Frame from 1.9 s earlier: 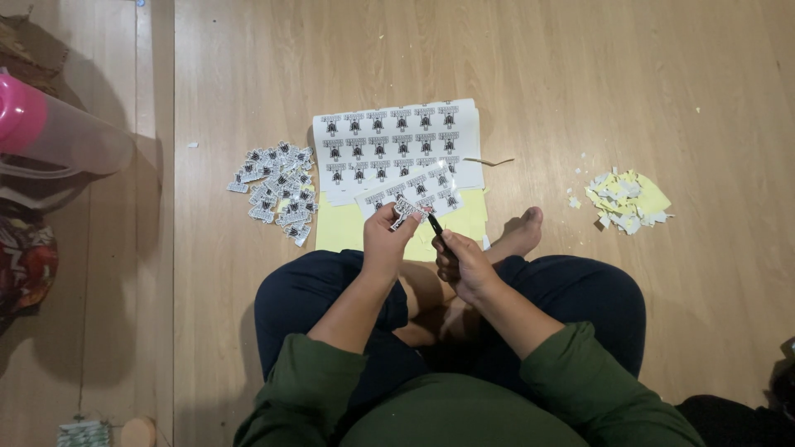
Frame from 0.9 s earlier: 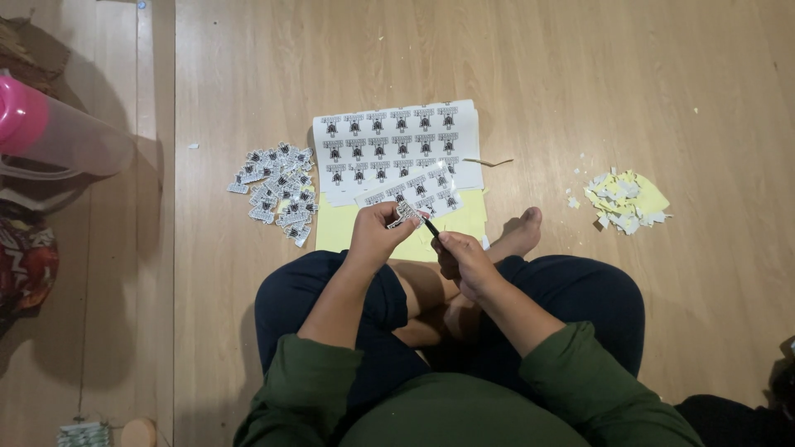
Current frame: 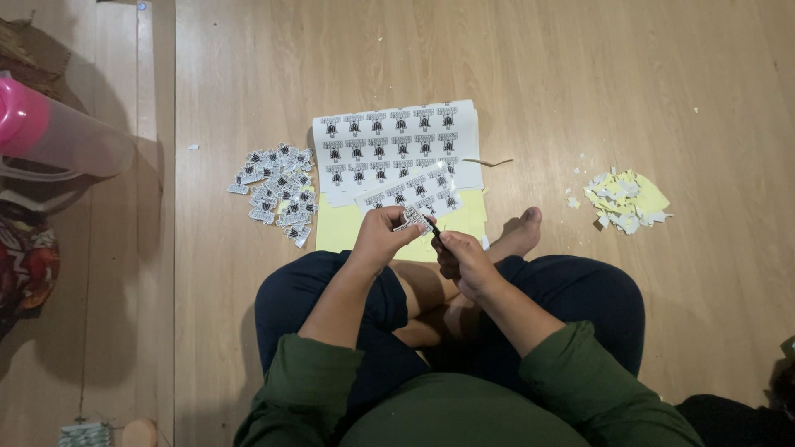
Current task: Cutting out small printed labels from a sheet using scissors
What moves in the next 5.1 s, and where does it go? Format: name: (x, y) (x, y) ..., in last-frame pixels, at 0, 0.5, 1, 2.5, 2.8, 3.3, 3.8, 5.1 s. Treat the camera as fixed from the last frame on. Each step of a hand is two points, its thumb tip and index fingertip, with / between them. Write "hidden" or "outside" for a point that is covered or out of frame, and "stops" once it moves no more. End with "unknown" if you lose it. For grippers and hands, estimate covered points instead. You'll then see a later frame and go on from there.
left hand: (427, 228)/(408, 235) (427, 229)/(407, 236) (430, 230)/(409, 238) (430, 232)/(411, 237) (440, 231)/(413, 239) (441, 236)/(416, 245) (443, 236)/(417, 247) (429, 224)/(411, 233)

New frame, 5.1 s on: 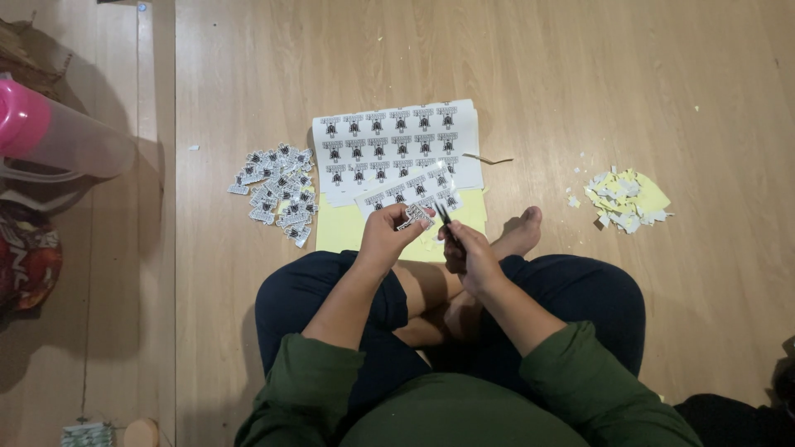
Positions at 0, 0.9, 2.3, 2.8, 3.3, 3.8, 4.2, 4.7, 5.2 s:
small black-and-white printed label: (416, 215) (414, 216) (415, 215) (416, 218) (421, 223) (428, 228) (421, 229) (421, 219) (437, 218)
left hand: (429, 224)/(411, 233) (428, 224)/(405, 232) (428, 224)/(405, 231) (428, 226)/(405, 233) (431, 233)/(411, 237) (437, 240)/(415, 245) (431, 238)/(416, 236) (429, 225)/(422, 224) (426, 221)/(422, 222)
right hand: (456, 221)/(442, 237) (447, 229)/(440, 248) (445, 230)/(445, 249) (446, 230)/(445, 249) (445, 230)/(450, 250) (447, 228)/(449, 249) (472, 214)/(451, 224) (445, 226)/(445, 229) (446, 226)/(449, 230)

